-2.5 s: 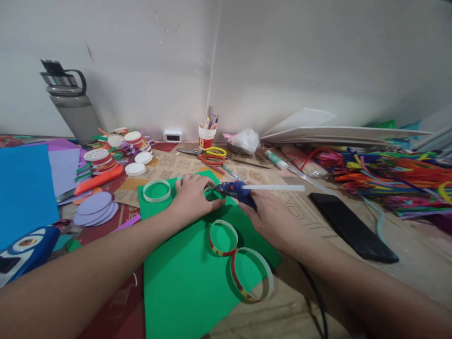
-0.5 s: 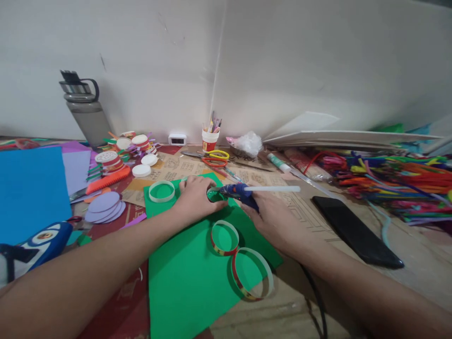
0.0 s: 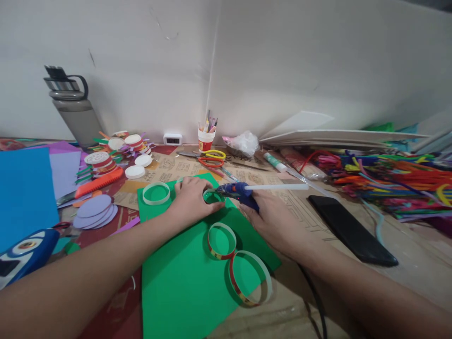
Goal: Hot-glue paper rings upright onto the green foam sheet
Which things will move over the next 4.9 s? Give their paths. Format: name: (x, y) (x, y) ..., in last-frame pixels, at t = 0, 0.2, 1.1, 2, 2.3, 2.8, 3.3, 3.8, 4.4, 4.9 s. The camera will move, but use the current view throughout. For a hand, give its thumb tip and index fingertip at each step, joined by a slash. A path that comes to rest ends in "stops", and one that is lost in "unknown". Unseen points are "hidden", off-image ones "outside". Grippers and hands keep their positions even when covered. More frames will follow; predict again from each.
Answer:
left hand: (225, 203)/(212, 191) (226, 203)/(212, 191) (225, 203)/(213, 192) (226, 203)/(212, 192) (225, 203)/(212, 192) (224, 203)/(211, 192) (223, 201)/(211, 190) (222, 201)/(211, 190) (222, 198)/(211, 187) (217, 192)/(209, 184)
right hand: (240, 201)/(238, 197) (239, 203)/(234, 194) (238, 201)/(230, 192) (238, 203)/(231, 194) (242, 201)/(237, 196) (241, 201)/(234, 193) (239, 202)/(234, 192) (240, 201)/(236, 193) stops

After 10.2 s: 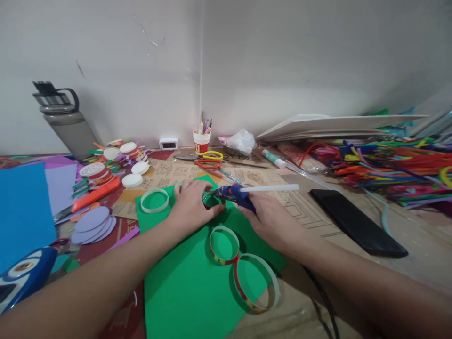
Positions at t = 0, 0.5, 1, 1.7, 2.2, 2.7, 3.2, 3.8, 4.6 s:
left hand: (223, 205)/(213, 191) (223, 205)/(213, 192) (223, 205)/(213, 192) (222, 205)/(213, 189) (223, 205)/(213, 190) (221, 202)/(214, 190) (201, 195)/(209, 189) (203, 196)/(209, 189) (206, 197)/(210, 191)
right hand: (238, 204)/(231, 193) (239, 203)/(233, 196) (238, 203)/(231, 193) (242, 199)/(239, 192) (243, 200)/(240, 195) (242, 201)/(241, 199) (242, 202)/(238, 197) stops

